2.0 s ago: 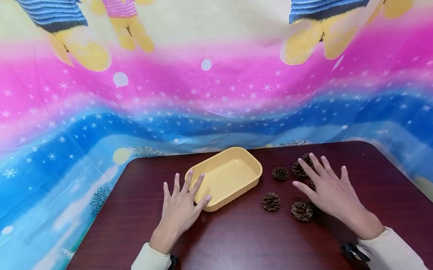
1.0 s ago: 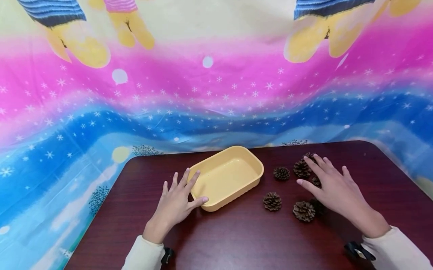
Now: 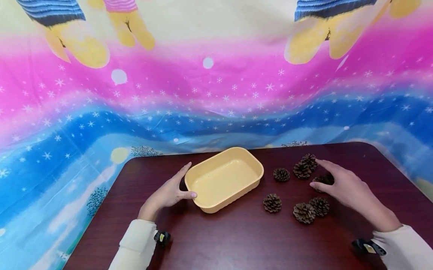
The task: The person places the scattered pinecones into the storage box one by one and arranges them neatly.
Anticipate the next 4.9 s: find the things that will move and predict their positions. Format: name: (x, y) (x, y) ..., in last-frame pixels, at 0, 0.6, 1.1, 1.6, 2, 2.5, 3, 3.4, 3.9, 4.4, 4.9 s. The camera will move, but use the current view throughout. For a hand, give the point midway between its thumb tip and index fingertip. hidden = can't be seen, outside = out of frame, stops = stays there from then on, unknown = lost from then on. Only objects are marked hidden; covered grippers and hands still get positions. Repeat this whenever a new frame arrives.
small brown pinecone: (319, 183) (319, 183) (319, 183) (319, 183) (319, 182) (318, 178) (315, 175) (312, 173) (303, 170) (290, 168) (272, 164)
right hand: (315, 171) (320, 177) (320, 181) (321, 182) (321, 181) (318, 177) (315, 174) (313, 172) (304, 170) (290, 167) (273, 163)

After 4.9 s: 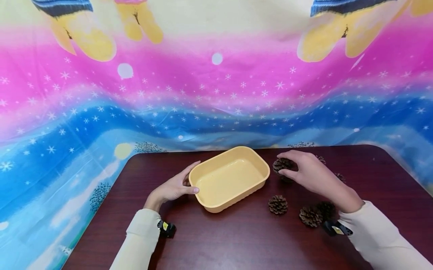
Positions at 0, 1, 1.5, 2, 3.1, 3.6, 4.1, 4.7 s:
small brown pinecone: (282, 166) (243, 163) (229, 164) (220, 169) (207, 175) (204, 177) stops
right hand: (281, 164) (241, 164) (227, 165) (217, 169) (204, 176) (202, 178) stops

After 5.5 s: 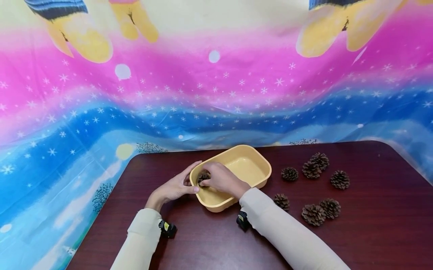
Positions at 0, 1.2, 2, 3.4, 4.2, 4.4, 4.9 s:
right hand: (202, 180) (209, 174) (224, 173) (267, 169) (284, 168) (287, 168) (298, 165)

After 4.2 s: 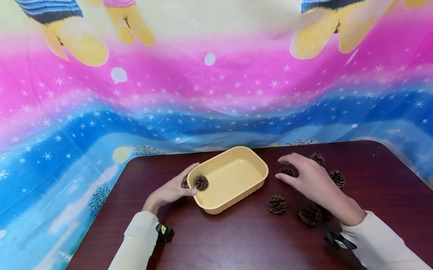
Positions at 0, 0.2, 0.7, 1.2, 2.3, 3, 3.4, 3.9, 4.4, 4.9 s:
right hand: (281, 168) (283, 168) (294, 166) (307, 165) (332, 171) (338, 175) (339, 176) (341, 176) stops

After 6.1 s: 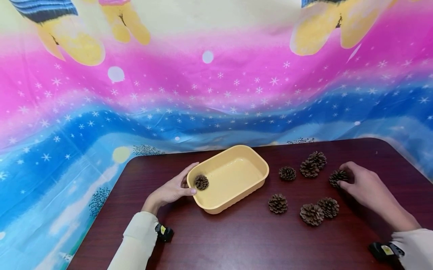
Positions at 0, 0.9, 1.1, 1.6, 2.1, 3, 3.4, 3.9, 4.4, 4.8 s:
brown pinecone: (339, 178) (337, 178) (336, 177) (330, 170) (320, 167) (298, 167) (280, 169) (259, 172) (241, 176) (230, 179)
right hand: (343, 176) (340, 175) (338, 174) (332, 168) (323, 165) (301, 165) (283, 166) (261, 169) (242, 174) (231, 178)

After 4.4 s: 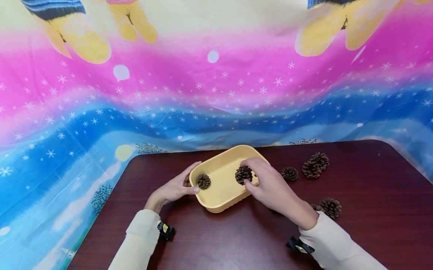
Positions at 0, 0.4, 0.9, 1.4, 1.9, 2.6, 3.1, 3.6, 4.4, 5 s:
brown pinecone: (244, 175) (233, 178) (224, 183) (216, 187) (211, 188) (210, 190) (211, 192) stops
right hand: (245, 173) (234, 177) (224, 181) (216, 187) (212, 188) (211, 189) (213, 193) stops

